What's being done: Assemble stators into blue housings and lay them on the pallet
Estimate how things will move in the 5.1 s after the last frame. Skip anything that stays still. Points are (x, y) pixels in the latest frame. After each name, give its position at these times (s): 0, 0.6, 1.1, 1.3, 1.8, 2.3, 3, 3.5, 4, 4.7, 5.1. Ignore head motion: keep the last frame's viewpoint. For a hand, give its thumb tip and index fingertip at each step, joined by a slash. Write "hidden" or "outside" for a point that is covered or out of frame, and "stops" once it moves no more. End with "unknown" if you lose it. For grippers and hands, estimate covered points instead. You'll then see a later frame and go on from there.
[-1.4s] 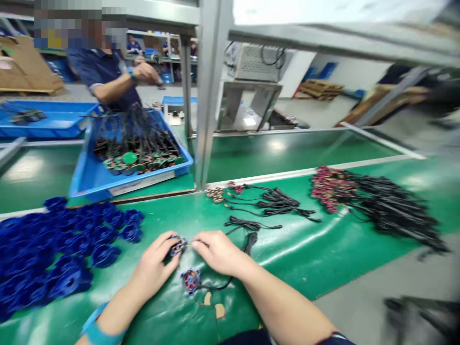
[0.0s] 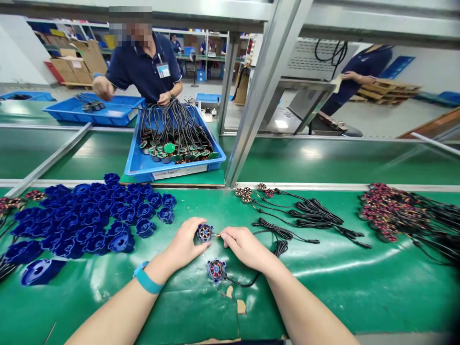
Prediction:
blue housing with wired stator: (204, 232) (211, 237) (213, 235) (212, 236) (213, 236) (212, 235) (214, 239) (213, 240) (214, 258) (213, 263) (213, 263)
blue housing with red-wound stator: (216, 270) (216, 270) (216, 270) (216, 270) (216, 270) (216, 270) (216, 270) (216, 270) (212, 295) (207, 302) (207, 302)
blue plastic housing: (165, 215) (165, 215) (165, 215) (165, 215) (165, 215) (165, 215) (165, 215) (165, 215) (165, 215) (187, 220) (200, 222)
left hand: (208, 242)/(207, 223) (213, 246)/(215, 235) (214, 244)/(215, 231) (215, 244)/(215, 232) (216, 247)/(215, 233) (215, 245)/(212, 233) (217, 247)/(218, 238) (215, 251)/(214, 239) (222, 280)/(211, 259) (188, 222)/(193, 217) (209, 230)/(202, 211)
right hand: (223, 235)/(221, 246) (224, 234)/(221, 233) (218, 234)/(221, 232) (215, 235)/(220, 231) (213, 237)/(217, 227) (212, 236)/(216, 231) (220, 237)/(222, 237) (233, 237)/(237, 244) (244, 214)/(246, 204) (222, 237)/(222, 224) (218, 233)/(219, 224)

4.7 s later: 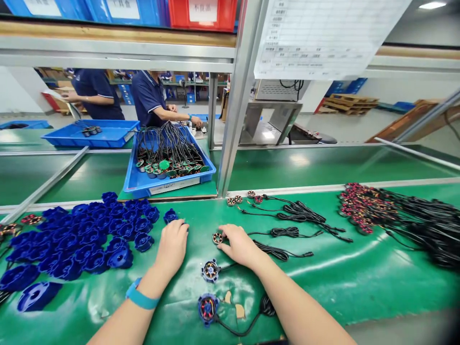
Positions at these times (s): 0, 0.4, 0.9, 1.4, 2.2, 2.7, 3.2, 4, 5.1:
blue plastic housing: (184, 231) (196, 232) (202, 236) (204, 238) (201, 238) (204, 238) (204, 236) (209, 244) (207, 245)
copper stator with black cable: (218, 238) (217, 236) (209, 235) (206, 238) (202, 239) (205, 237) (205, 236) (210, 244) (207, 245)
left hand: (185, 233)/(189, 227) (205, 238)/(197, 221) (204, 242)/(204, 223) (206, 245)/(202, 226) (203, 244)/(206, 236) (203, 247)/(205, 233) (204, 243)/(206, 232) (209, 253)/(215, 244) (211, 251)/(211, 242)
right hand: (218, 245)/(217, 232) (214, 241)/(215, 233) (208, 243)/(206, 232) (209, 241)/(205, 230) (216, 241)/(212, 238) (215, 243)/(213, 244) (218, 244)/(213, 243) (221, 234)/(218, 236) (214, 247)/(211, 249)

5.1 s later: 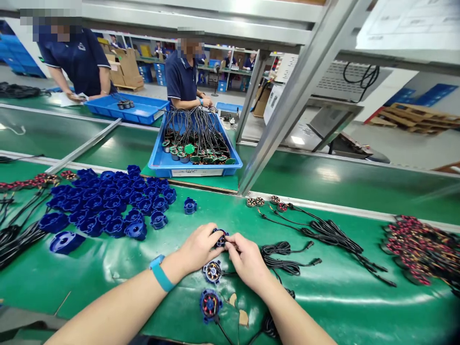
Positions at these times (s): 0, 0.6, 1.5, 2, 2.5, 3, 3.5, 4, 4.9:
blue plastic housing: (221, 239) (222, 238) (228, 243) (228, 240) (227, 238) (224, 246) (222, 255) stops
copper stator with black cable: (221, 239) (222, 238) (228, 244) (227, 241) (227, 239) (224, 246) (222, 255) stops
blue plastic housing: (190, 206) (190, 206) (190, 206) (190, 206) (190, 206) (190, 206) (190, 206) (213, 217) (210, 221)
copper stator with black cable: (251, 202) (251, 202) (251, 202) (251, 202) (251, 202) (253, 200) (228, 228) (227, 231) (230, 231)
left hand: (224, 247)/(225, 237) (224, 248)/(224, 237) (230, 251)/(230, 241) (227, 252)/(229, 236) (228, 249)/(229, 237) (226, 261)/(226, 244) (213, 229)/(210, 220) (215, 226)/(217, 222) (219, 225)/(217, 213)
right hand: (229, 244)/(225, 244) (231, 249)/(222, 242) (233, 241)/(235, 243) (225, 251)/(226, 236) (221, 256)/(227, 238) (243, 217)/(250, 202) (230, 233)/(232, 229) (227, 236)/(223, 223) (228, 235)/(230, 229)

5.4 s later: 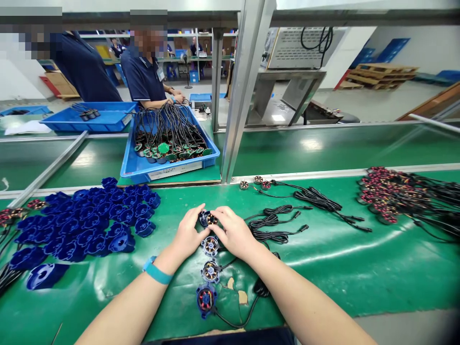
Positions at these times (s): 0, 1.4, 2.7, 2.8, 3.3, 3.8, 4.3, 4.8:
blue plastic housing: (205, 218) (206, 223) (211, 225) (212, 225) (212, 224) (212, 226) (213, 226) (214, 229)
copper stator with black cable: (211, 218) (206, 223) (213, 225) (213, 224) (213, 224) (212, 226) (213, 226) (215, 229)
left hand: (208, 225)/(207, 207) (207, 225)/(209, 217) (214, 234)/(214, 220) (214, 234)/(213, 220) (216, 234)/(214, 220) (217, 235)/(214, 221) stops
right hand: (212, 224)/(210, 213) (220, 224)/(218, 220) (220, 223)/(223, 235) (220, 222)/(221, 235) (216, 223)/(221, 235) (214, 226)/(223, 234) (216, 223)/(217, 223) (218, 224)/(218, 226)

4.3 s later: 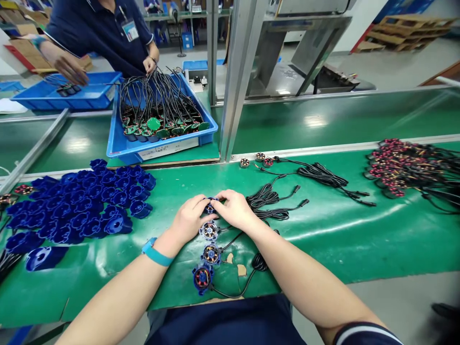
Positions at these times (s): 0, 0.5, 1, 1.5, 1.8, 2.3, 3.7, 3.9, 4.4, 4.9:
blue plastic housing: (211, 206) (212, 208) (209, 207) (209, 213) stops
copper stator with black cable: (211, 206) (212, 208) (209, 207) (209, 213) stops
blue plastic housing: (141, 209) (141, 209) (141, 209) (141, 209) (141, 209) (185, 187) (204, 188) (204, 189) (206, 190) (201, 188)
copper stator with black cable: (244, 163) (244, 163) (244, 163) (244, 163) (233, 177) (218, 192) (210, 188) (211, 189) (206, 190) (201, 188)
left hand: (215, 217)/(212, 202) (216, 217)/(213, 204) (214, 216)/(212, 203) (215, 228)/(209, 211) (175, 189)/(168, 176) (191, 194)/(193, 181) (208, 196)/(206, 183) (206, 196)/(206, 183) (206, 197)/(205, 182) (202, 194)/(203, 186)
right hand: (213, 202)/(214, 202) (216, 204)/(216, 206) (205, 221)/(208, 205) (235, 177)/(241, 163) (232, 180)/(233, 180) (214, 198)/(215, 188) (206, 194)/(205, 184) (207, 195)/(204, 185) (208, 192)/(206, 183) (214, 188)/(211, 185)

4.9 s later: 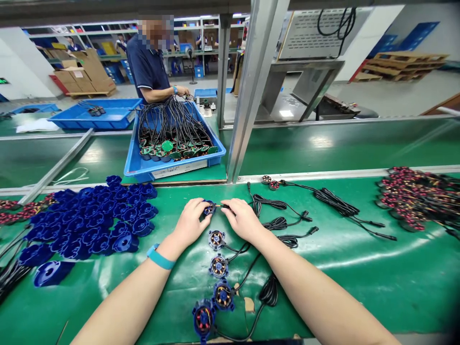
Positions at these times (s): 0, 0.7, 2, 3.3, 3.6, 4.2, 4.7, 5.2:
left hand: (210, 215)/(211, 207) (217, 225)/(213, 212) (208, 213)/(205, 205) (212, 218)/(211, 210) (216, 220)/(210, 212) stops
right hand: (222, 210)/(219, 206) (222, 210)/(221, 206) (248, 204)/(253, 195) (218, 213)/(220, 210) (217, 213)/(218, 213) (217, 211)/(221, 211) (215, 213)/(217, 207) (214, 214)/(217, 210)

